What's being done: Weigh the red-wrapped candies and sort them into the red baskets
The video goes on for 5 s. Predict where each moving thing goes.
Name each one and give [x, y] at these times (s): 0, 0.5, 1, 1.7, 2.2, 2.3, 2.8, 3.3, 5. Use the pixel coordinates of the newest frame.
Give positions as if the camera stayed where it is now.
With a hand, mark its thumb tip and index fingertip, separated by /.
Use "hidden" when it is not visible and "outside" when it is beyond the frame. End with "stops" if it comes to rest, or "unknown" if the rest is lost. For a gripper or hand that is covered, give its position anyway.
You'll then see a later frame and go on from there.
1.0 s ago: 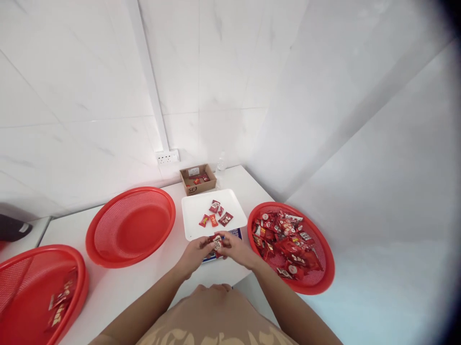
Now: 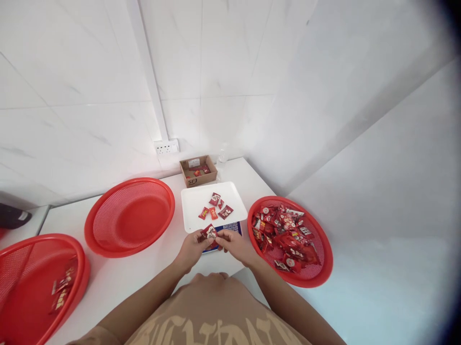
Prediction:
red and white wrapped candy: [210, 232] [226, 215] [220, 213] [220, 213] [220, 213] [220, 213] [220, 213] [221, 209] hidden
small orange wrapped candy: [213, 213] [213, 213] [213, 213] [213, 213] [213, 212] [207, 213] [185, 220] [160, 227] [160, 227]
bunch of dark red candies: [220, 205] [220, 205] [220, 205] [220, 205] [220, 205] [220, 205] [220, 205] [221, 203] [139, 234]
left hand: [216, 237]/[215, 237] [209, 244]/[206, 240] [175, 231]/[174, 222] [183, 222]/[180, 212] [214, 220]/[217, 211] [206, 218]/[214, 214] [172, 204]/[173, 205] [226, 218]/[224, 201] [148, 234]/[146, 233]
right hand: [215, 239]/[214, 240] [228, 219]/[225, 219] [245, 222]/[242, 216] [249, 237]/[253, 226] stops

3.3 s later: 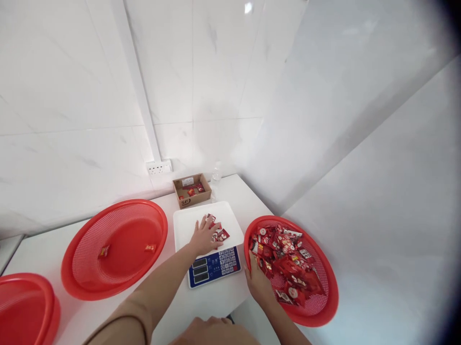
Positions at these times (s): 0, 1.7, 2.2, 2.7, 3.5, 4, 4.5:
bunch of dark red candies: [216, 226] [125, 267] [119, 273] stops
large red and gold packet: hidden hidden hidden hidden [262, 239] [218, 243] [211, 278]
left hand: [222, 244]/[219, 224] [135, 266]/[133, 265] [155, 258]/[155, 252] [178, 270]/[180, 265] [181, 275]/[185, 270] [177, 281]/[182, 273] [209, 275]/[213, 273]

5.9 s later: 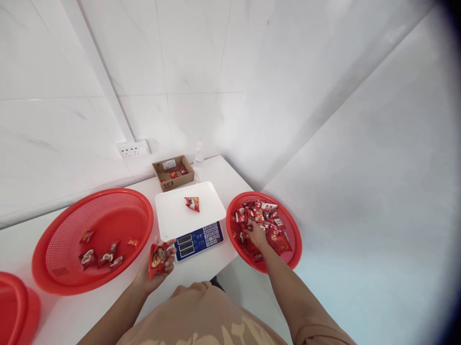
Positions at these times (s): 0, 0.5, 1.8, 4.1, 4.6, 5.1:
small red and yellow candy: hidden hidden [211, 223] [208, 209] stops
red and white wrapped candy: hidden hidden hidden hidden [238, 218] [205, 214]
left hand: [163, 240]/[174, 241] [160, 240]/[171, 243] [157, 242]/[168, 246] [160, 243]/[170, 246] [160, 244]/[169, 247] [157, 246]/[164, 248]
right hand: [247, 230]/[246, 226] [243, 235]/[241, 230] [207, 220]/[209, 207] [242, 230]/[239, 228] [237, 215]/[233, 212] [209, 216]/[206, 209]

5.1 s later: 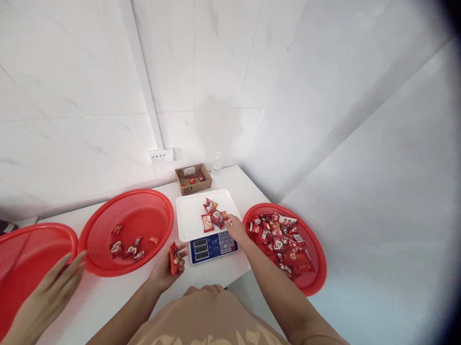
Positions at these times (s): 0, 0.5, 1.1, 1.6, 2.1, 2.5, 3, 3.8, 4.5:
triangular red candy packet: [210, 205] [210, 205] [210, 205] [210, 205] [210, 205] [210, 205] [209, 204] [153, 222] [158, 227]
large red and gold packet: [174, 259] [175, 259] [180, 256] [232, 237] hidden hidden hidden hidden hidden
square red and cream packet: [207, 222] [207, 222] [207, 222] [207, 222] [207, 222] [207, 222] [208, 221] [166, 245] [120, 271]
red and white wrapped candy: [222, 219] [218, 217] [217, 215] [217, 215] [217, 215] [217, 215] [217, 212] [186, 225] [158, 238]
red plastic basket: [25, 273] [25, 273] [25, 273] [25, 273] [106, 250] [124, 243] [124, 243] [124, 243] [128, 248]
left hand: [177, 243]/[184, 245] [176, 241]/[184, 245] [177, 240]/[185, 245] [160, 240]/[154, 229] [160, 248]/[154, 238] [211, 240]/[213, 215] [215, 225]/[220, 213] [165, 232]/[160, 219] [169, 258]/[170, 241]
right hand: [226, 221]/[222, 215] [221, 229]/[220, 224] [213, 230]/[210, 228] [240, 238]/[242, 229] [251, 243]/[253, 236] [250, 243]/[249, 240] [250, 244]/[248, 241] [249, 241]/[255, 233] [216, 218]/[213, 214]

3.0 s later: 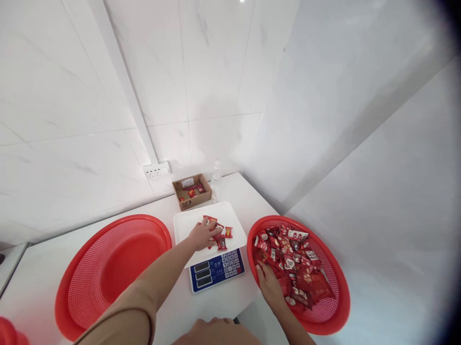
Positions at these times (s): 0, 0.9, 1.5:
triangular red candy packet: [210, 222] [147, 248] [153, 253]
square red and cream packet: [209, 241] [162, 275] [109, 313]
red and white wrapped candy: [218, 230] [185, 248] [153, 266]
left hand: [216, 245]/[222, 230] [161, 259]/[156, 242] [165, 291]/[167, 268]
right hand: [258, 266]/[255, 261] [256, 264]/[262, 252] [217, 237]/[214, 232]

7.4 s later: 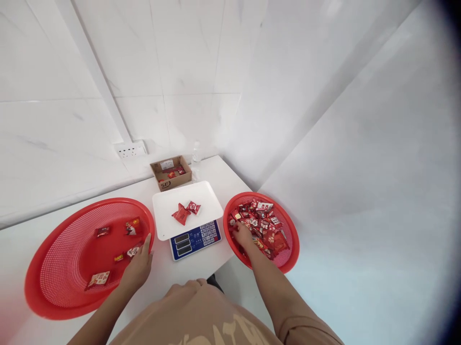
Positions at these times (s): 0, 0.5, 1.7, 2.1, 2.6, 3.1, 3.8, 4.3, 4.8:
handful of red candies: hidden hidden [200, 216] [198, 216] [190, 217] stops
red plastic basket: [91, 257] [92, 256] [92, 259] [92, 259] [91, 259] [92, 257] [95, 256] [102, 253] [104, 256]
left hand: [150, 250]/[148, 236] [150, 250]/[148, 236] [149, 253]/[149, 238] [149, 254]/[149, 239] [149, 254]/[149, 239] [149, 255]/[149, 239] [149, 254]/[145, 240] [150, 254]/[146, 242] [162, 244]/[154, 231]

